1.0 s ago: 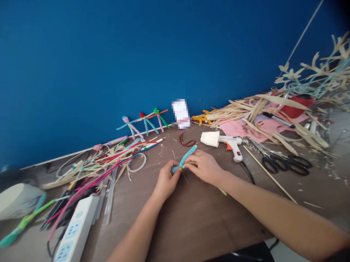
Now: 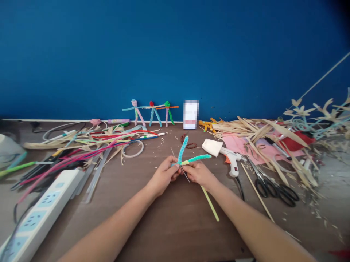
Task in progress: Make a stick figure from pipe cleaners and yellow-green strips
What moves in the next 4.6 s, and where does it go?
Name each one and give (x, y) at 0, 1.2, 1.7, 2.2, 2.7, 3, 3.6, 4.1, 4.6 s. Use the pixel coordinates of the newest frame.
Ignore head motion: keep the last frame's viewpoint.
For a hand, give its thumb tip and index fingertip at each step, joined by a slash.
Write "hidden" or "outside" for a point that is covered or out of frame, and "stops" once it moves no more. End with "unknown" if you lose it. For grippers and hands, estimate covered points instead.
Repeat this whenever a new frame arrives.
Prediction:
blue and teal pipe cleaner figure with yellow-green strip: (182, 163) (181, 165) (184, 171) (184, 164) (183, 163) (180, 162) (175, 159) (178, 160) (180, 161)
right hand: (181, 165)/(181, 173) (186, 166)/(183, 167) (184, 172)/(186, 172) (184, 166)/(187, 166) (182, 164)/(183, 167) (182, 164)/(180, 167) (178, 171)/(172, 162) (181, 168)/(176, 165) (181, 167)/(183, 170)

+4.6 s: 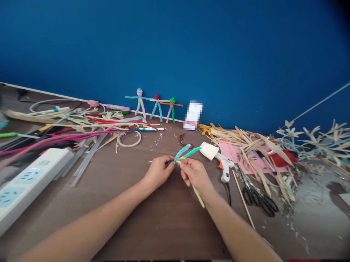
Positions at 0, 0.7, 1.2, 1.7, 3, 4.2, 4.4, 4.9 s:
blue and teal pipe cleaner figure with yellow-green strip: (178, 159) (174, 155) (181, 163) (180, 161) (172, 153) (179, 160) (177, 158) (176, 155)
left hand: (174, 163)/(180, 161) (173, 158)/(173, 161) (178, 166)/(179, 169) (179, 160)/(178, 162) (172, 156)/(170, 154) (181, 163)/(177, 160) (178, 160)/(173, 158) (176, 157)/(172, 154)
right hand: (179, 164)/(179, 168) (217, 147)/(197, 152) (185, 162)/(180, 159) (183, 162)/(181, 166) (175, 163)/(172, 158) (182, 163)/(179, 169) (179, 165)/(179, 175) (178, 167)/(174, 173)

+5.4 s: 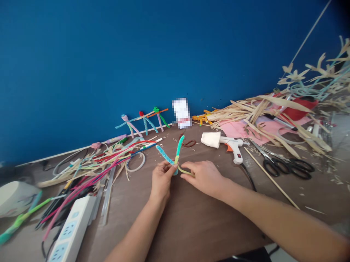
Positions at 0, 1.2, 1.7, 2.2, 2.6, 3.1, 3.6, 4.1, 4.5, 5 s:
blue and teal pipe cleaner figure with yellow-green strip: (176, 163) (188, 168) (187, 169) (189, 170) (188, 175) (181, 167) (187, 172) (187, 170) (174, 161) (174, 161)
left hand: (178, 164)/(176, 162) (188, 171)/(179, 169) (188, 172)/(181, 169) (189, 173)/(181, 170) (188, 179)/(186, 172) (182, 171)/(179, 167) (187, 175)/(182, 170) (186, 172)/(180, 169) (175, 163)/(172, 160) (176, 164)/(177, 163)
right hand: (184, 174)/(182, 168) (187, 165)/(189, 168) (185, 170)/(184, 169) (185, 171)/(184, 170) (195, 169)/(183, 165) (201, 147)/(192, 144) (196, 145)/(192, 149) (190, 153)/(187, 154) (180, 166)/(180, 171) (181, 174)/(179, 171)

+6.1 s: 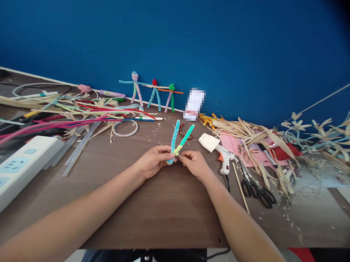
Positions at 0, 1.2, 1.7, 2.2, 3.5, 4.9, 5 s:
blue and teal pipe cleaner figure with yellow-green strip: (176, 151) (168, 142) (177, 145) (178, 147) (177, 149) (170, 145) (169, 145)
left hand: (175, 155)/(175, 152) (170, 145)/(167, 141) (175, 147)/(178, 147) (178, 154)/(180, 150) (178, 155)/(178, 149) (173, 150)/(171, 146) (173, 149)/(170, 146)
right hand: (178, 156)/(178, 163) (172, 158)/(169, 158) (180, 151)/(176, 152) (182, 150)/(179, 159) (185, 152)/(182, 153) (173, 156)/(171, 160) (175, 155)/(172, 153)

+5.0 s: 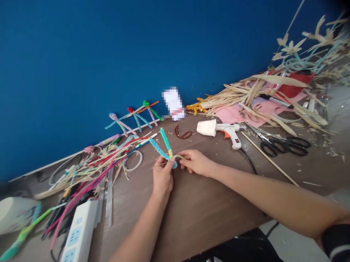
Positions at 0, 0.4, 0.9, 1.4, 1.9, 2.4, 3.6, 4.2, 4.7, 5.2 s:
blue and teal pipe cleaner figure with yellow-green strip: (170, 156) (170, 155) (174, 156) (177, 159) (173, 157) (171, 155) (172, 157) (177, 159) (170, 159) (167, 156)
left hand: (174, 158)/(171, 156) (174, 157)/(170, 155) (177, 159)/(175, 158) (181, 163)/(179, 158) (177, 160)/(176, 157) (175, 156)/(171, 155) (178, 158)/(174, 154) (182, 163)/(178, 158) (176, 159)/(171, 157) (174, 158)/(169, 155)
right hand: (180, 161)/(178, 161) (179, 164)/(177, 165) (184, 157)/(181, 157) (183, 157)/(182, 159) (181, 157)/(182, 159) (179, 162)/(181, 166) (182, 157)/(182, 159) (182, 154)/(183, 155) (179, 161)/(181, 163) (182, 158)/(184, 164)

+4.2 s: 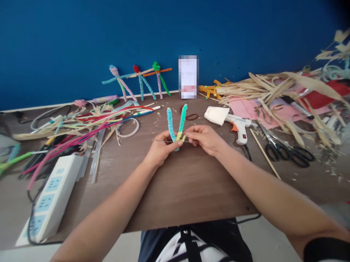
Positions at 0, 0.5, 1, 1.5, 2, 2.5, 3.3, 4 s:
blue and teal pipe cleaner figure with yellow-green strip: (178, 137) (170, 134) (168, 131) (166, 132) (168, 133) (171, 136) (176, 137) (169, 134)
left hand: (182, 142)/(179, 136) (177, 137)/(172, 133) (174, 135)/(170, 131) (173, 135)/(169, 131) (174, 136)/(172, 134) (178, 139)/(176, 139) (180, 143)/(178, 140) (177, 138)/(172, 135)
right hand: (185, 133)/(185, 135) (180, 139)/(180, 142) (184, 137)/(183, 144) (185, 137)/(182, 133) (186, 134)/(185, 132) (181, 143)/(178, 140) (182, 136)/(187, 144) (186, 139)/(186, 131)

